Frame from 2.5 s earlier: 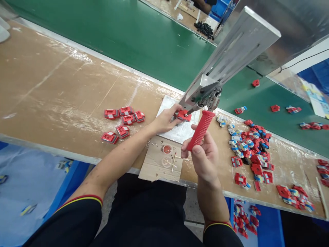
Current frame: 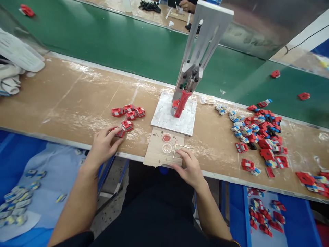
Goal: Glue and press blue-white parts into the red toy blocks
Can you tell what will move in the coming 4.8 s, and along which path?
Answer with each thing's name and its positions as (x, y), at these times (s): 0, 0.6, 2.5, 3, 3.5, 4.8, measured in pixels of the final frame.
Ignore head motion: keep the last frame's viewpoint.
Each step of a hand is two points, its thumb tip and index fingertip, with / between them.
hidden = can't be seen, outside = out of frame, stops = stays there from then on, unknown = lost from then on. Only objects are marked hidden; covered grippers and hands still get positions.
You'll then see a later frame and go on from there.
red toy block: (120, 133) (124, 148) hidden hidden hidden hidden
thin wooden glue stick: (181, 146) (173, 151) (171, 150) hidden hidden (180, 146)
left hand: (121, 137)/(122, 130) (115, 147)/(126, 140) (162, 158)/(161, 151) unknown
right hand: (172, 162)/(174, 151) (173, 151)/(170, 153) (170, 149)/(170, 152) (163, 148)/(164, 147) (166, 148)/(167, 148) (182, 147)/(183, 149)

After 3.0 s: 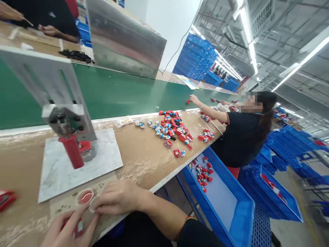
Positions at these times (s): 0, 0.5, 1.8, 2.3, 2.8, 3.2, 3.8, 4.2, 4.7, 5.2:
red toy block: hidden hidden hidden outside outside outside outside outside outside (71, 246)
thin wooden glue stick: hidden hidden (107, 195) (121, 195) (106, 220) (87, 240) (80, 244) (83, 240) (104, 197) (79, 236)
right hand: (88, 214)/(92, 210) (93, 212)/(96, 209) (108, 196)/(112, 196) (118, 198)/(128, 192) (105, 218)/(116, 213) (86, 237)/(92, 237) (81, 240)/(81, 246) (89, 230)/(90, 236) (97, 200)/(99, 204) (80, 236)/(81, 240)

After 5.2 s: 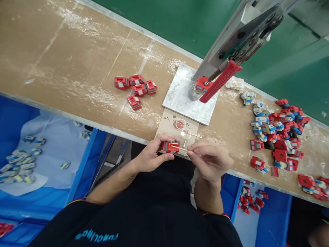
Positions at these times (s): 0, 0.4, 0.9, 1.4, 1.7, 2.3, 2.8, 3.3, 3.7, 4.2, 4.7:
red toy block: (170, 146) (170, 147) (166, 146) (168, 144) (168, 144) (169, 144) (169, 145) (167, 144) (169, 144) (169, 146) (164, 142)
thin wooden glue stick: (182, 148) (179, 150) (199, 137) (189, 135) (191, 134) (187, 149) (181, 149) (188, 133) (195, 141) (183, 147) (191, 136)
left hand: (173, 158)/(174, 143) (172, 158)/(174, 143) (169, 156)/(170, 142) (172, 155)/(172, 142) (173, 156)/(171, 143) (175, 154)/(175, 142) (175, 155)/(176, 143) (173, 153)/(173, 142) (175, 153)/(174, 142) (175, 154)/(176, 143) (170, 149)/(169, 139)
right hand: (186, 150)/(190, 156) (183, 151)/(187, 158) (203, 139)/(206, 144) (189, 135)/(188, 139) (191, 133)/(191, 138) (194, 148)/(198, 155) (184, 150)/(186, 157) (189, 132)/(189, 137) (197, 141)/(200, 147) (187, 147)/(189, 155) (190, 138)/(192, 140)

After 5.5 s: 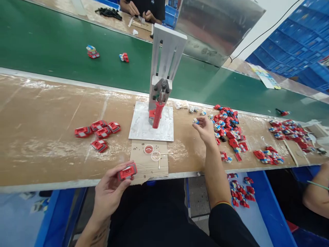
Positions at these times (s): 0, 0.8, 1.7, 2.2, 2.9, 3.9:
red press lever handle: (158, 115) (158, 115) (158, 115) (158, 115) (153, 122) (176, 43)
red toy block with blue-white part: (152, 114) (152, 114) (152, 114) (152, 114) (152, 114) (193, 98)
red toy block: (127, 172) (150, 172) (144, 186) (96, 166) (144, 121) (139, 128)
blue-white toy part: (197, 121) (158, 179) (152, 194) (103, 174) (149, 128) (139, 139)
left hand: (131, 176)/(127, 168) (160, 185)/(159, 163) (155, 208)/(150, 177) (101, 182)/(104, 157) (149, 133)/(155, 122) (140, 147)/(142, 128)
right hand: (190, 124)/(193, 122) (158, 178)/(154, 176) (157, 206)/(147, 180) (161, 135)/(161, 126) (168, 154)/(159, 128) (188, 96)/(187, 98)

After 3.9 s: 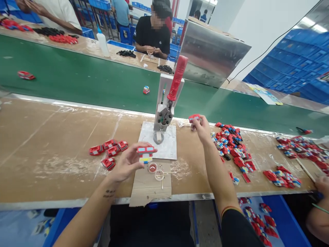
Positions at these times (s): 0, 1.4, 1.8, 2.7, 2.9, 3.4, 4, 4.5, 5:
red press lever handle: (177, 78) (177, 78) (169, 143) (162, 136) stops
red toy block with blue-white part: (194, 119) (191, 130) stops
red toy block: (147, 150) (160, 134) (159, 134) stops
red toy block: (108, 163) (108, 163) (108, 163) (110, 163) (108, 174) (133, 186) (143, 192) (142, 193) (139, 192)
thin wooden glue stick: (167, 174) (167, 174) (167, 174) (167, 173) (165, 176) (160, 176) (152, 192) (152, 191) (160, 178)
blue-white toy part: (146, 158) (154, 136) hidden hidden hidden hidden hidden hidden hidden
left hand: (146, 166)/(149, 148) (161, 138)/(156, 133) (161, 139)/(158, 133) (112, 167)/(111, 162) (115, 175)/(110, 169) (139, 194)/(136, 178) (151, 193)/(147, 187) (149, 192)/(147, 188) (148, 195)/(144, 185)
right hand: (190, 117)/(188, 118) (170, 149)/(167, 142) (155, 153)/(156, 144) (167, 178)/(167, 170) (165, 176)/(164, 177) (160, 177)/(159, 180) (157, 189)/(159, 192) (156, 189)/(158, 192) (161, 175)/(161, 180)

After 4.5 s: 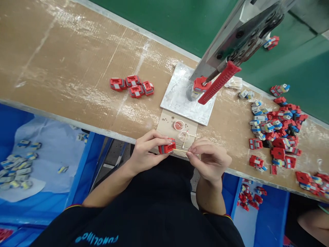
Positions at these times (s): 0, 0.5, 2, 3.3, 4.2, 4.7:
red toy block: (167, 147) (162, 144) (162, 143) (165, 146) (165, 146) (159, 140)
thin wooden glue stick: (181, 151) (186, 138) (186, 136) (179, 145) (178, 147) (195, 136)
left hand: (173, 149)/(172, 144) (170, 150)/(169, 140) (169, 154)/(166, 140) (170, 153)/(169, 144) (172, 155)/(170, 143) (166, 147)/(163, 137)
right hand: (185, 150)/(189, 155) (187, 136)/(187, 141) (187, 134)/(187, 140) (183, 146)/(187, 152) (181, 147)/(185, 155) (201, 139)/(204, 144)

